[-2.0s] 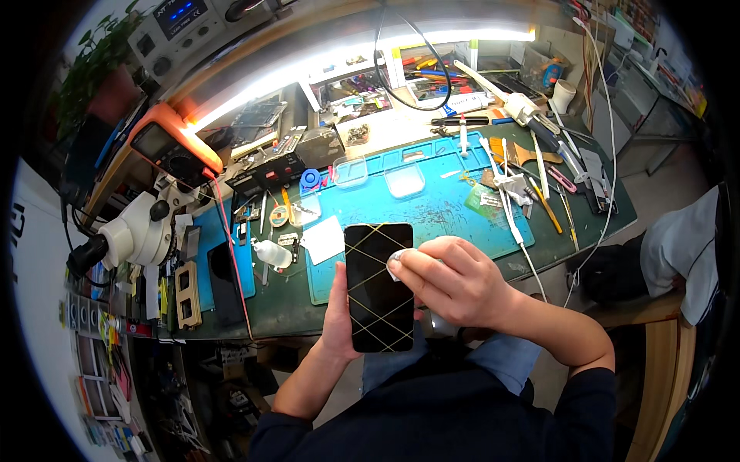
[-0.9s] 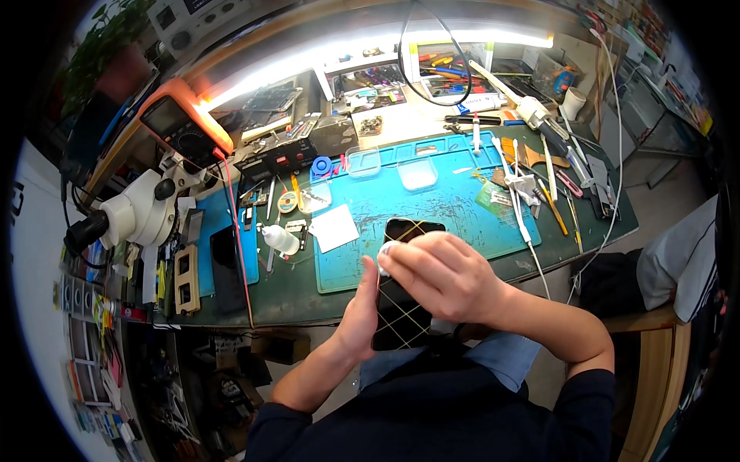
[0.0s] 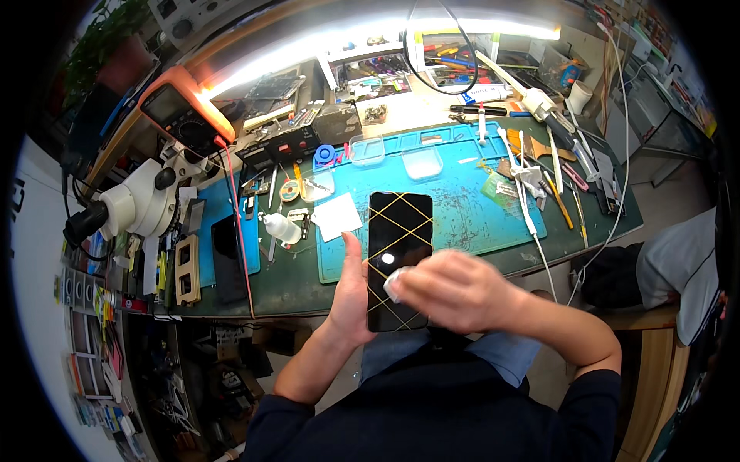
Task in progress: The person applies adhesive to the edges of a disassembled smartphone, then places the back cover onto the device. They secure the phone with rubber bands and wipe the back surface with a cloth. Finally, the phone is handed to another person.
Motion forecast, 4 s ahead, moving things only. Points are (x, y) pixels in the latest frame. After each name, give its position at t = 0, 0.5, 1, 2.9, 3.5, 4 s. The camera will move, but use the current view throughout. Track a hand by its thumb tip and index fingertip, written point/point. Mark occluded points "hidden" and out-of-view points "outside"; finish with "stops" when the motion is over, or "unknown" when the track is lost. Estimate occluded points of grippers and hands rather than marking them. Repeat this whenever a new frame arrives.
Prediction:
black smartphone wrapped in rubber bands: (400, 261) (404, 257) (386, 246) (378, 244) (377, 245) (361, 238)
small white wiping cloth: (395, 284) (380, 289) (394, 289) (405, 305) (424, 283) (430, 278)
left hand: (339, 233)/(414, 233) (348, 233)/(416, 235) (342, 222)/(406, 217) (335, 216)/(389, 209) (333, 216)/(384, 207) (309, 226)/(366, 202)
right hand: (416, 292)/(398, 276) (405, 297)/(385, 280) (416, 305)/(399, 291) (429, 309)/(417, 294) (441, 293)/(430, 279) (442, 286)/(434, 269)

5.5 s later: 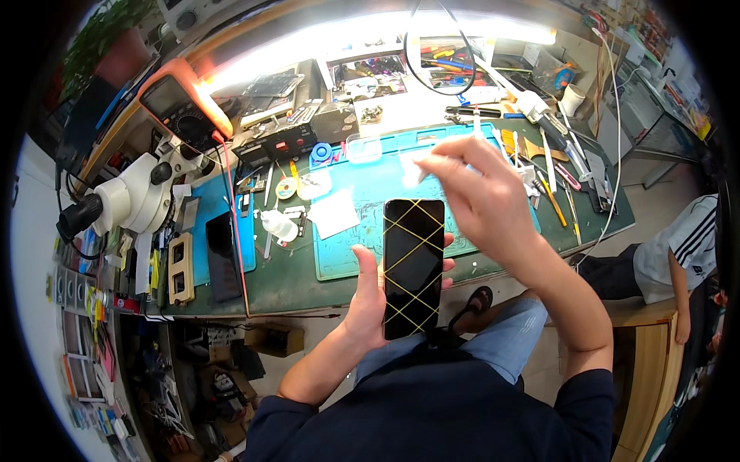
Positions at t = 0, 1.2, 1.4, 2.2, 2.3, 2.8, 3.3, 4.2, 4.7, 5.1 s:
black smartphone wrapped in rubber bands: (413, 268) (390, 261) (384, 258) (379, 240) (381, 241) (350, 231) (357, 244) (385, 237) (487, 312) (456, 298)
small white wiping cloth: (412, 171) (412, 222) (406, 240) (442, 278) (422, 281) (463, 197) stops
left hand: (345, 239)/(433, 232) (334, 229)/(403, 221) (331, 228)/(394, 217) (329, 216)/(380, 198) (331, 215)/(379, 195) (285, 247)/(345, 196) (306, 273)/(357, 211) (326, 217)/(369, 194) (445, 275)/(505, 290) (399, 279)/(470, 252)
right hand: (437, 189)/(421, 159) (440, 223)/(419, 208) (433, 246)/(417, 233) (452, 282)/(448, 269) (440, 287)/(433, 275) (441, 264)/(437, 249) (424, 265)/(406, 259) (435, 306)/(419, 283) (475, 352)/(473, 331) (515, 280)/(521, 261)

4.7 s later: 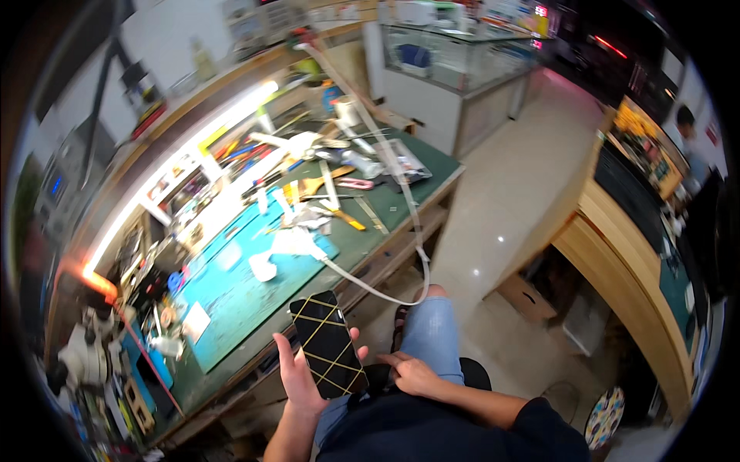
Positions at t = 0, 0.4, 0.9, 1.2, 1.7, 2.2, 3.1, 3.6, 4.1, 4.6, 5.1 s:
black smartphone wrapped in rubber bands: (328, 344) (274, 348) (230, 332) (256, 313) (310, 305) (365, 301) (391, 295) (350, 320) (471, 294) (629, 168) (599, 139)
small white wiping cloth: (262, 267) (262, 267) (264, 281) (308, 321) (372, 305) (454, 285) (440, 294) (362, 184) (345, 196) stops
left hand: (271, 335)/(333, 319) (222, 353)/(264, 311) (189, 340)/(208, 304) (218, 313)/(234, 281) (268, 303)/(295, 268) (313, 289)/(355, 261) (346, 292)/(397, 250) (290, 317)/(356, 283) (427, 273)/(475, 271) (408, 349)/(409, 324) (388, 313)/(369, 297)
right hand: (392, 372)/(378, 356) (332, 307)/(324, 291) (267, 289)/(266, 283) (312, 319)/(299, 309) (381, 320)/(375, 315) (455, 317)/(452, 302) (456, 323)/(444, 308) (390, 219)/(368, 197) (476, 298)/(465, 290) (625, 173)/(623, 171) (594, 142)/(594, 139)

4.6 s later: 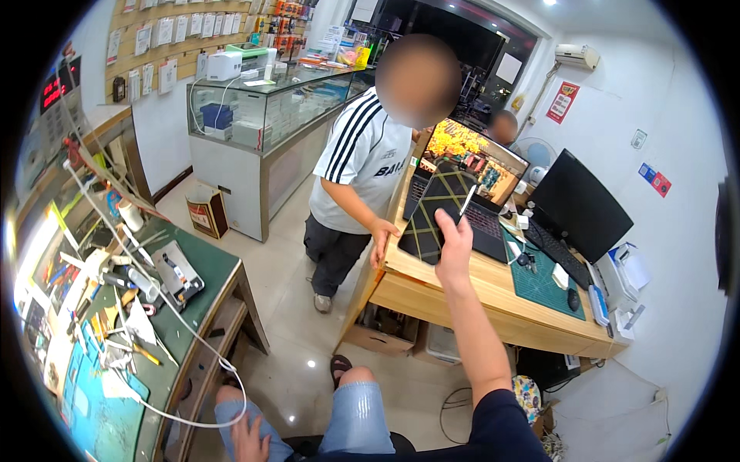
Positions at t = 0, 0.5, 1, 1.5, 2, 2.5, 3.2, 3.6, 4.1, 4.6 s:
black smartphone wrapped in rubber bands: (438, 214) (405, 175) (407, 176) (392, 167) (361, 166) stops
white multi-lead power cable: (133, 395) (133, 395) (133, 395) (133, 395) (133, 395) (133, 395) (133, 395) (133, 395) (133, 395) (135, 312)
left hand: (271, 438)/(258, 416) (237, 409)/(214, 398) (234, 401)/(213, 391) (234, 402)/(213, 394) (230, 404)/(211, 396) (227, 407)/(209, 399) (224, 424)/(207, 417) (240, 413)/(218, 405) outside outside/(204, 461)
right hand: (439, 212)/(437, 208) (403, 178)/(403, 174) (405, 180)/(404, 178) (397, 178)/(394, 174) (387, 184)/(384, 167) (355, 233)/(344, 235) (338, 232)/(342, 240) (369, 225)/(357, 225) (168, 403)/(160, 380) (151, 321)/(143, 310)

